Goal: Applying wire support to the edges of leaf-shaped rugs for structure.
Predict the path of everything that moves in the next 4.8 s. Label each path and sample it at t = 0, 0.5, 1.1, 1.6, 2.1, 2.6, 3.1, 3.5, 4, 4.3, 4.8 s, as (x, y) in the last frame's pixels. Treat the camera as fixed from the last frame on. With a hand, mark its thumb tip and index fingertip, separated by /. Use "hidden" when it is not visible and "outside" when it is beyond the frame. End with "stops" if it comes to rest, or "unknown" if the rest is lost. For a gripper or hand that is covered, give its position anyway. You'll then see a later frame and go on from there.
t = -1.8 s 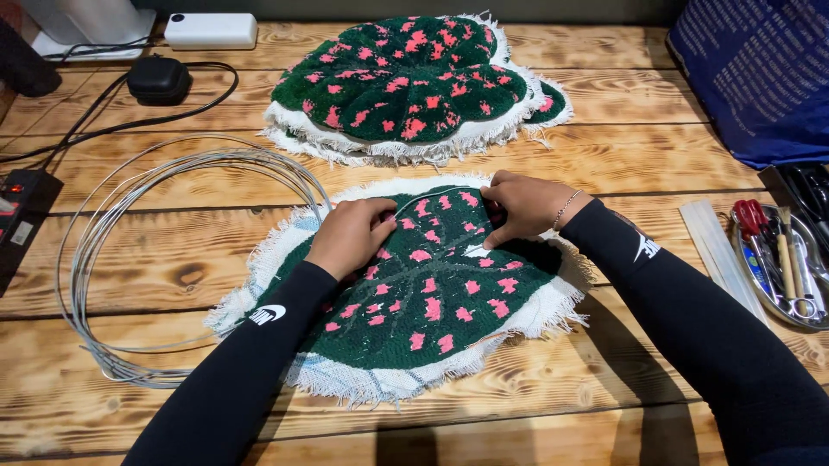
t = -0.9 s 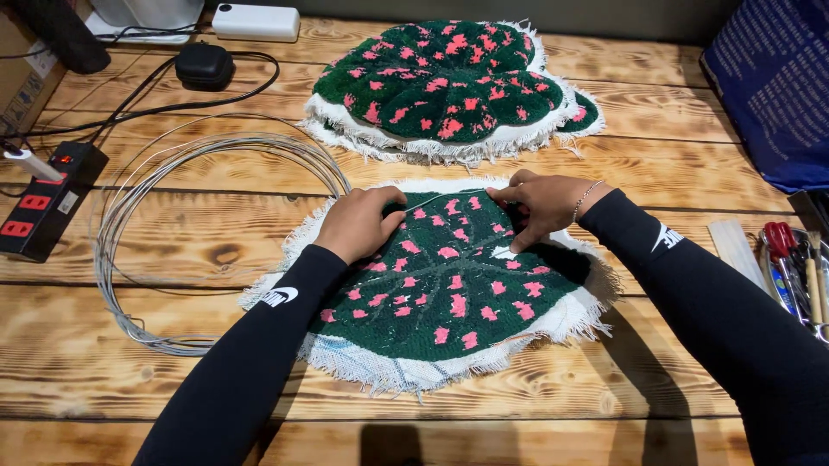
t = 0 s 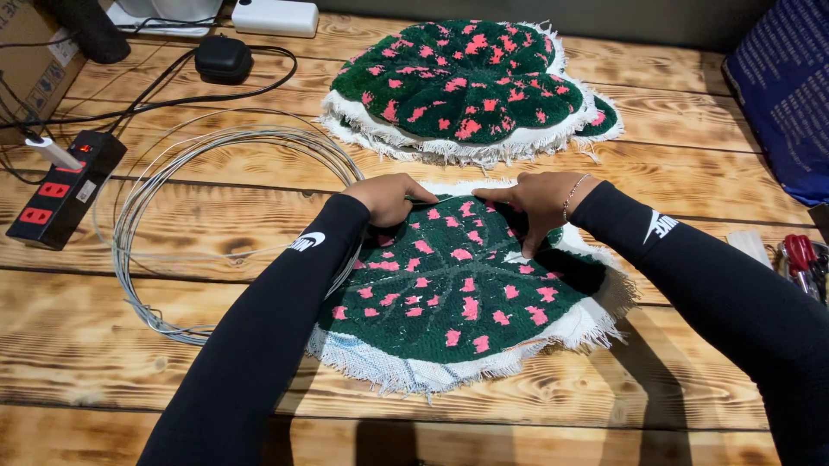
coil of silver wire: (238, 233) (241, 230) (233, 229) (237, 232) (254, 229) (243, 234) (236, 242) (127, 206) (57, 241) (137, 299) (184, 257)
black and red power strip: (66, 189) (66, 189) (66, 189) (66, 189) (66, 189) (66, 189) (66, 189) (66, 189) (66, 189) (66, 189) (55, 148)
left hand: (401, 204)/(433, 201) (418, 217)/(416, 207) (379, 205)/(367, 197) (279, 163)/(259, 139) (157, 199)/(116, 185) (140, 203)/(121, 196) (117, 178)/(129, 208) outside outside outside/(37, 383) (35, 176)/outside
right hand: (532, 261)/(471, 193) (518, 255)/(489, 190) (434, 214)/(444, 205) (432, 225)/(422, 214) (374, 258)/(389, 249) (448, 250)/(474, 236) (451, 249)/(467, 233) (527, 177)/(540, 174) (528, 182)/(550, 187) (516, 197)/(531, 191) (419, 174)/(465, 171)

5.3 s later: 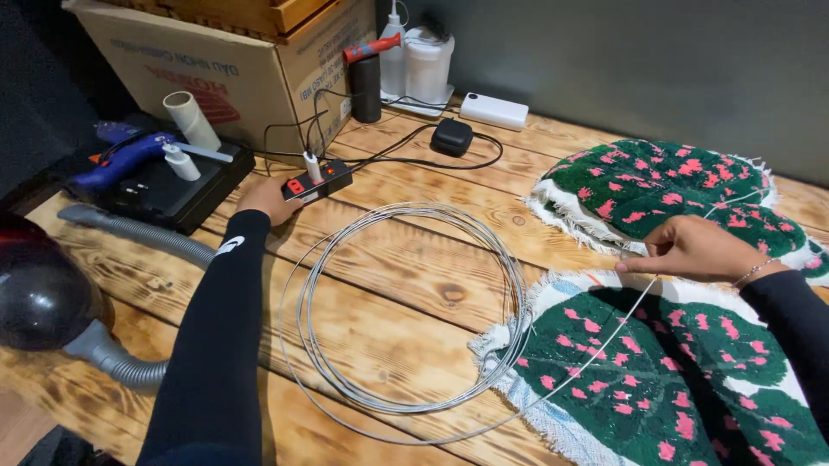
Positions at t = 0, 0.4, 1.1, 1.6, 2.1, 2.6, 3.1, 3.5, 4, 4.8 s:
coil of silver wire: (411, 307) (406, 310) (385, 301) (378, 288) (420, 276) (413, 271) stops
black and red power strip: (311, 184) (290, 181) (312, 184) stops
flat green and pink leaf rug: (661, 375) (661, 375) (661, 375) (629, 378) (676, 388) stops
left hand: (301, 203)/(289, 178) (256, 189)/(246, 177) (502, 280)/(487, 275) (576, 308)/(564, 292) (686, 351)/(673, 355) (575, 303)/(575, 301) (588, 302)/(597, 295) (586, 311)/(595, 305) (582, 311)/(590, 305) (579, 309)/(589, 302)
right hand: (620, 268)/(675, 278) (630, 279)/(665, 293) (646, 270)/(688, 288) (639, 279)/(675, 293) (698, 315)/(730, 323) (765, 322)/(743, 321) (792, 336)/(772, 329) (814, 358)/(801, 346) (656, 312)/(661, 302) (821, 344)/(813, 333)

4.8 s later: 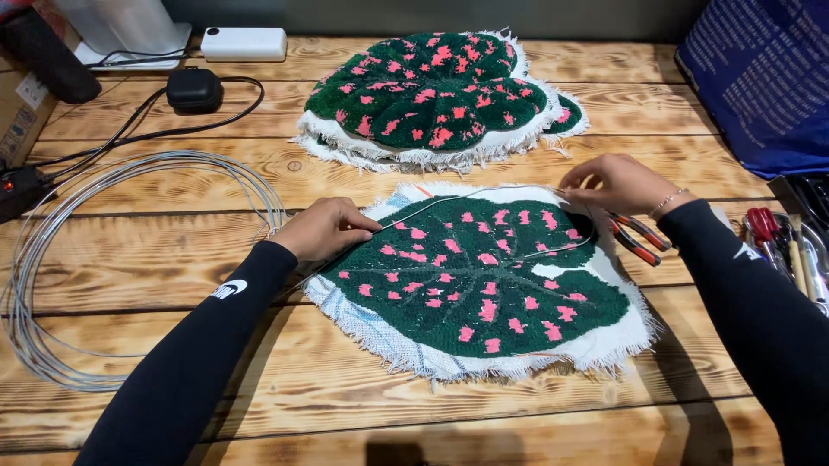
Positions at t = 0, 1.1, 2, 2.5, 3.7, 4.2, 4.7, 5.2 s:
left hand: (368, 239)/(378, 228) (372, 235)/(382, 226) (372, 228)/(382, 214) (371, 229)/(383, 213) (374, 232)/(384, 217) (375, 231)/(392, 216) (374, 232)/(390, 220) (374, 235)/(388, 221)
right hand: (567, 197)/(564, 188) (574, 276)/(569, 220) (576, 275)/(571, 222) (579, 275)/(575, 224) (578, 275)/(574, 224) (573, 274)/(573, 222) (574, 273)/(572, 218) (407, 270)/(408, 245)

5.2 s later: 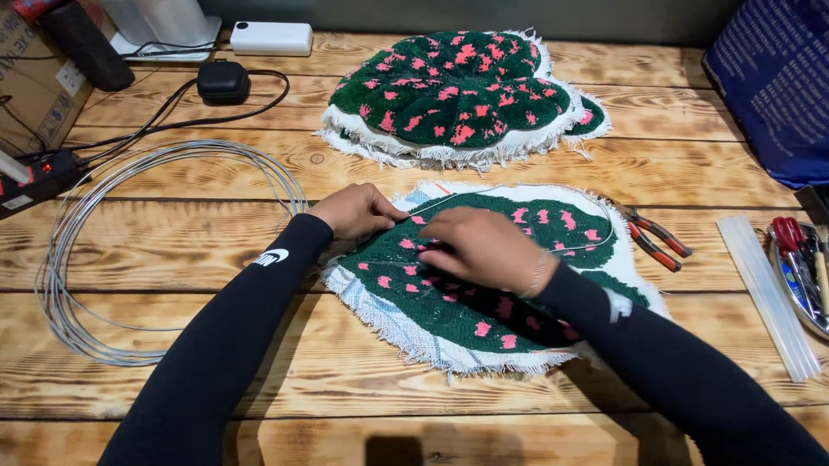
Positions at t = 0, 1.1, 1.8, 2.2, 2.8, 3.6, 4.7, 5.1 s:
coil of silver wire: (175, 252) (159, 251) (195, 267) (197, 265) (200, 271) (201, 283) (208, 285) (209, 288)
left hand: (392, 228)/(406, 216) (317, 235)/(325, 239) (320, 156)/(326, 160) (302, 184)/(316, 179) (324, 204)/(332, 205) (346, 245)/(324, 250) (350, 235)/(322, 237) (355, 234)/(327, 238)
right hand: (424, 261)/(427, 238) (324, 231)/(333, 222) (330, 160)/(341, 163) (482, 189)/(494, 181) (596, 219)/(605, 219) (579, 204)/(586, 202) (575, 217)/(579, 207) (571, 272)/(579, 210)

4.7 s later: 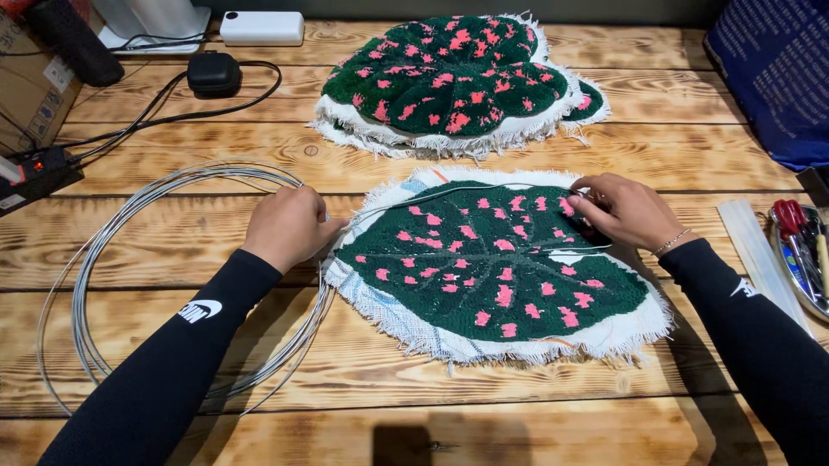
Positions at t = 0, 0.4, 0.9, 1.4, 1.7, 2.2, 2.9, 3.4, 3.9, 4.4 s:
coil of silver wire: (201, 280) (201, 282) (199, 283) (200, 285) (204, 291) (202, 290) (197, 292) (201, 291) (193, 313) (199, 415)
left hand: (344, 226)/(317, 228) (349, 224)/(322, 229) (349, 221)/(318, 209) (352, 238)/(334, 227) (349, 232)/(337, 223) (353, 235)/(330, 240) (349, 230)/(319, 246) (343, 212)/(348, 223) (345, 183)/(357, 192) (343, 191)/(355, 198)
right hand: (574, 201)/(578, 191) (570, 258)/(578, 194) (565, 257)/(580, 210) (567, 257)/(578, 207) (567, 255)/(581, 211) (574, 258)/(575, 199) (565, 257)/(555, 186) (361, 347)/(355, 303) (258, 441)/(297, 413) (318, 442)/(383, 415)

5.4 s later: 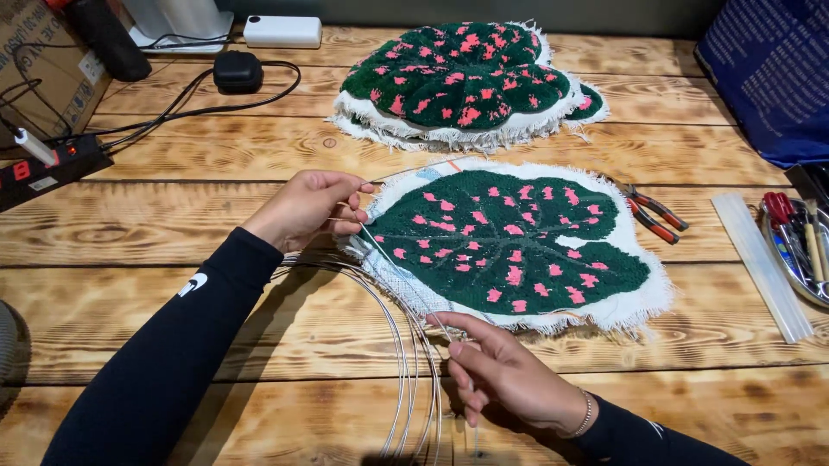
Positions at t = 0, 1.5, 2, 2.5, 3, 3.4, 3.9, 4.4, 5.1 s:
coil of silver wire: (298, 375) (344, 386) (362, 392) (362, 380) (371, 373) (372, 377) (370, 385) (379, 383) (373, 387)
left hand: (354, 187)/(367, 191) (305, 176)/(321, 181) (374, 227)/(377, 229) (351, 201)/(354, 199) (356, 192)/(360, 191) (375, 185)/(379, 190) (384, 178)/(384, 185) (391, 182)/(398, 180) (367, 220)/(373, 212)
right hand: (455, 346)/(429, 320) (624, 346)/(591, 323) (643, 314)/(619, 306) (670, 339)/(644, 324) (680, 338)/(655, 328) (567, 292)/(560, 286) (447, 238)/(472, 257) (477, 275)/(444, 253) (601, 328)/(574, 309)

